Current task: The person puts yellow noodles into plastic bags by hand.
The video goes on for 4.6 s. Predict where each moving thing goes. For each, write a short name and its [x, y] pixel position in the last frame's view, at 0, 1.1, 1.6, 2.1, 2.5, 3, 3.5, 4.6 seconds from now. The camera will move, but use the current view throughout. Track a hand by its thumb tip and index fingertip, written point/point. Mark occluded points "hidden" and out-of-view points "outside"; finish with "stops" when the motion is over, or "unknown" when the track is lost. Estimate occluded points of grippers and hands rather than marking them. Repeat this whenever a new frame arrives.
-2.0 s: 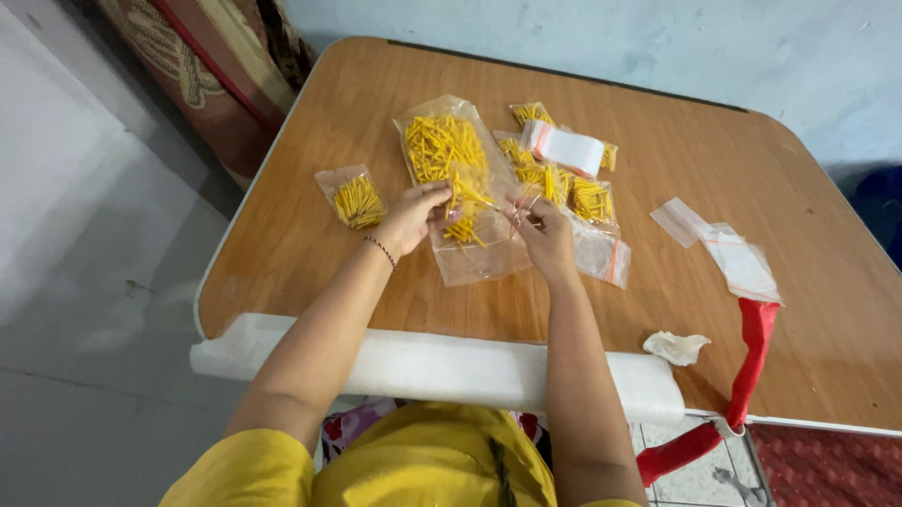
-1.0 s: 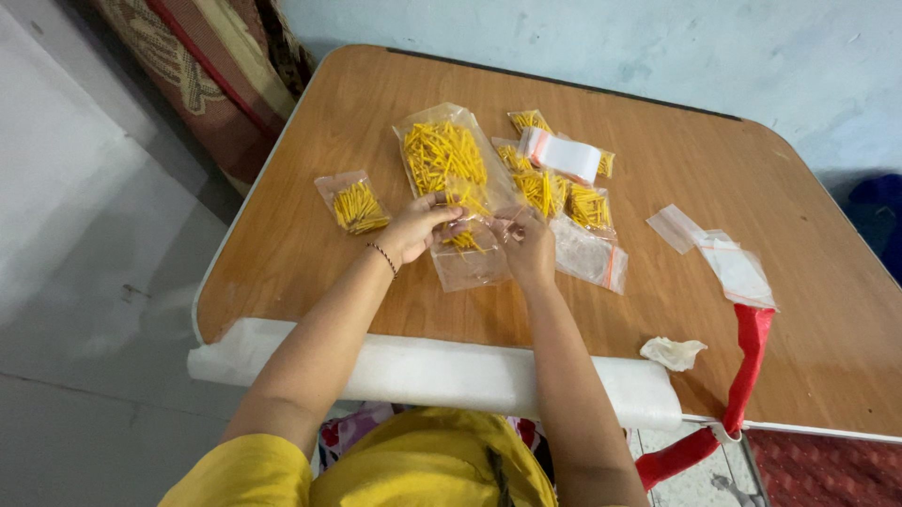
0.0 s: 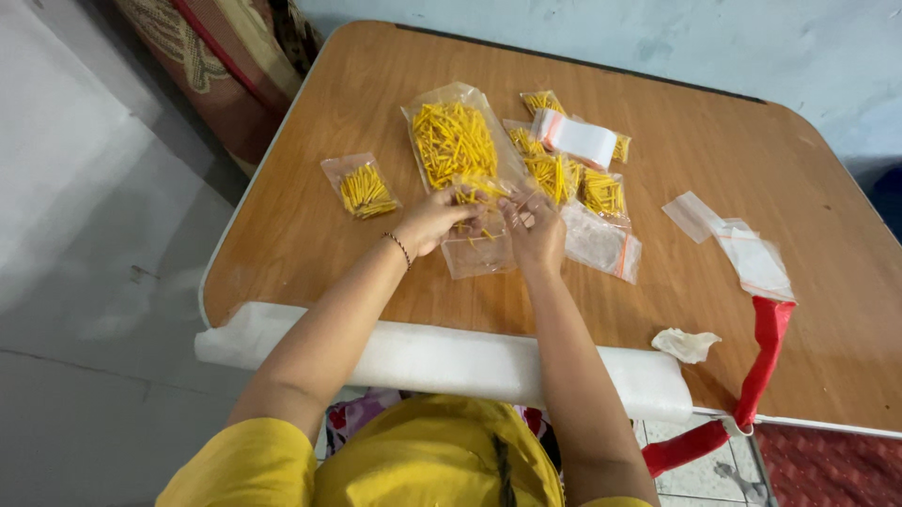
small zip bag of yellow noodles: [485, 194] [487, 189] [483, 184] [483, 190] [481, 186] [482, 189] [481, 201] [487, 237]
left hand: [484, 209]/[483, 196] [468, 185]/[469, 188] [461, 174]/[462, 176] [482, 198]/[478, 189] [472, 193]/[467, 186] [470, 195]/[466, 181] [469, 220]/[451, 189] [499, 280]/[497, 206]
right hand: [505, 208]/[514, 211] [494, 213]/[502, 214] [507, 205]/[509, 205] [493, 217]/[497, 214] [501, 210]/[499, 203] [510, 212]/[513, 202] [501, 216]/[507, 207] [503, 244]/[498, 221]

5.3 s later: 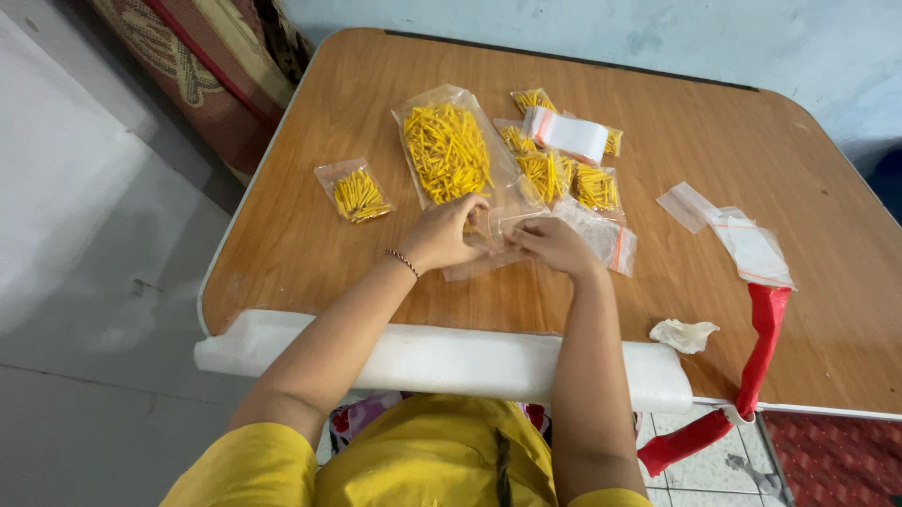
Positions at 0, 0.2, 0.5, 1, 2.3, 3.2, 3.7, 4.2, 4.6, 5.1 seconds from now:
small zip bag of yellow noodles: [478, 230] [470, 223] [458, 217] [443, 213] [446, 220] [445, 222] [444, 220] [447, 217] [450, 224] [458, 230]
left hand: [491, 253]/[487, 208] [483, 248]/[477, 202] [480, 239]/[466, 194] [475, 219]/[455, 178] [472, 225]/[458, 203] [473, 228]/[459, 208] [473, 227]/[457, 204] [476, 233]/[456, 195] [476, 258]/[461, 202] [475, 268]/[469, 209]
right hand: [513, 234]/[510, 240] [525, 248]/[523, 267] [525, 262]/[518, 253] [534, 237]/[528, 201] [500, 213]/[505, 214] [508, 218]/[506, 219] [493, 229]/[493, 223] [501, 253]/[506, 257] [519, 264]/[525, 269] [514, 232]/[506, 233]

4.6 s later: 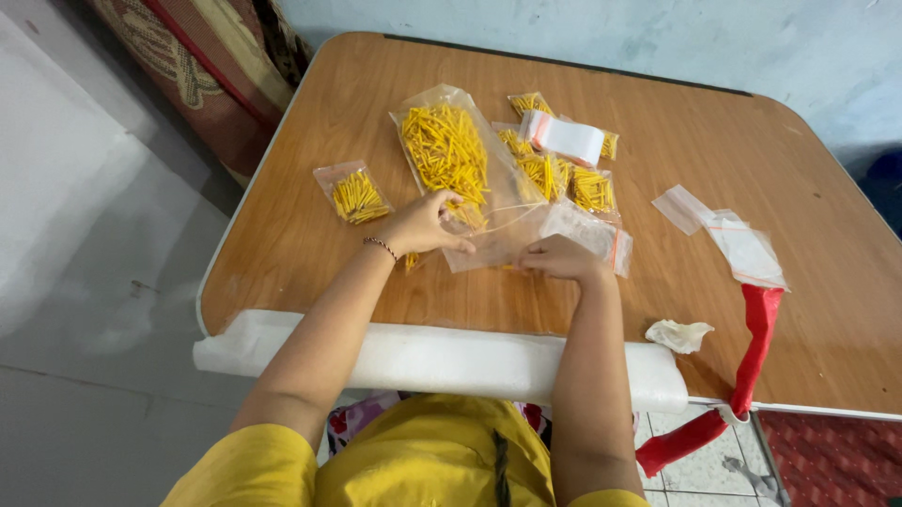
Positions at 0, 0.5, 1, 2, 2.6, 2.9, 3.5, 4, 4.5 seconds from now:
small zip bag of yellow noodles: [447, 225] [455, 231] [470, 238] [481, 242] [478, 230] [476, 227] [473, 230] [470, 228] [469, 223]
left hand: [472, 259]/[457, 204] [471, 269]/[466, 211] [489, 264]/[479, 221] [500, 277]/[495, 211] [486, 247]/[497, 187] [483, 241]/[496, 185] [482, 246]/[496, 195] [479, 247]/[490, 195] [483, 242]/[480, 194]
right hand: [515, 265]/[521, 270] [510, 233]/[502, 234] [477, 250]/[474, 244] [504, 266]/[504, 271] [515, 250]/[508, 226] [490, 248]/[485, 232] [503, 208]/[496, 211] [496, 213]/[491, 215] [495, 227]/[489, 222]

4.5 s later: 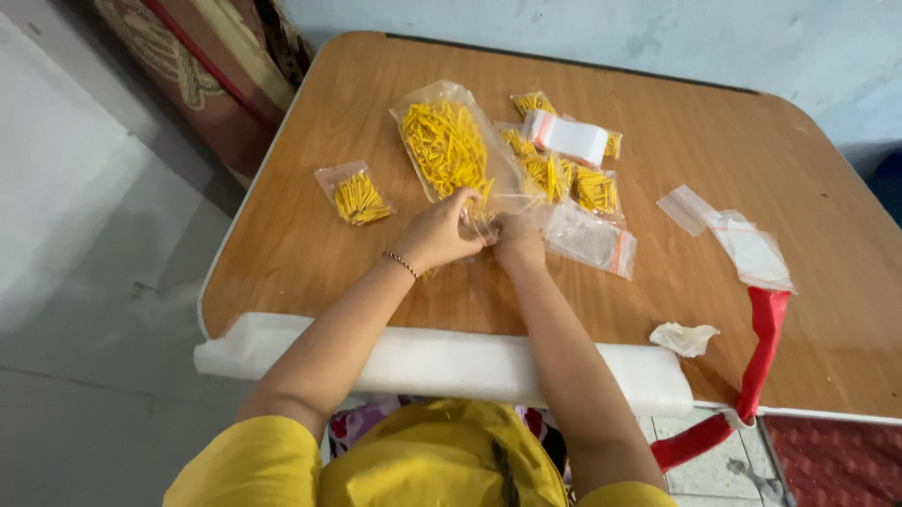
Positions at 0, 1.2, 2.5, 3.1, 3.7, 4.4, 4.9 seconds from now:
small zip bag of yellow noodles: [468, 227] [463, 230] [476, 240] [457, 249] [470, 207] stops
left hand: [483, 246]/[480, 198] [480, 252]/[471, 203] [488, 276]/[491, 210] [469, 238]/[476, 204] [448, 188]/[445, 177] [455, 212]/[449, 193] [457, 212]/[451, 189]
right hand: [495, 231]/[489, 225] [506, 261]/[518, 271] [477, 259]/[478, 247] [521, 221]/[513, 202] [507, 212]/[501, 212] [508, 218]/[502, 219] [502, 240]/[495, 221]

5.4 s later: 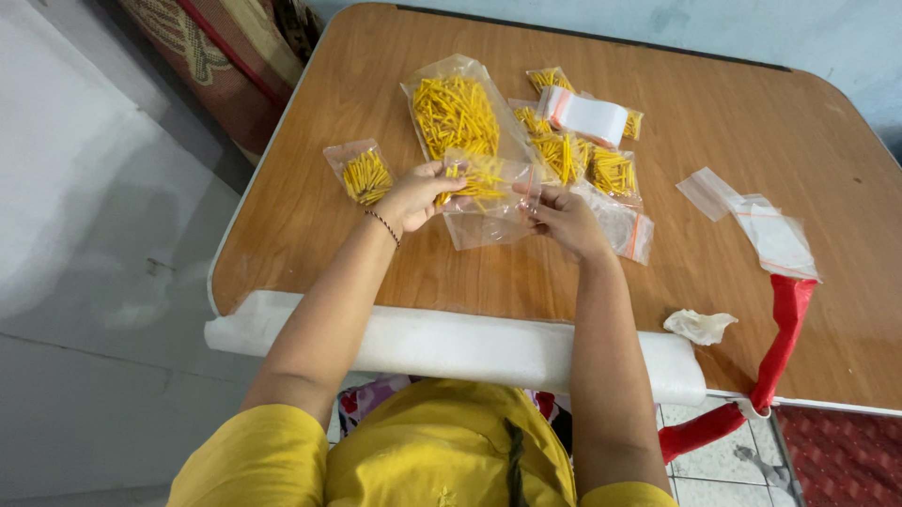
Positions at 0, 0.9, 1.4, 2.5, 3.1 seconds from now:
small zip bag of yellow noodles: [488, 182] [489, 187] [490, 187] [490, 198] [484, 200]
left hand: [468, 179]/[466, 167] [474, 190]/[468, 174] [477, 191]/[471, 175] [493, 192]/[489, 181] [467, 191]/[456, 172]
right hand: [524, 208]/[520, 189] [514, 204]/[511, 188] [525, 185]/[531, 182] [507, 194]/[503, 185] [503, 205]/[499, 192]

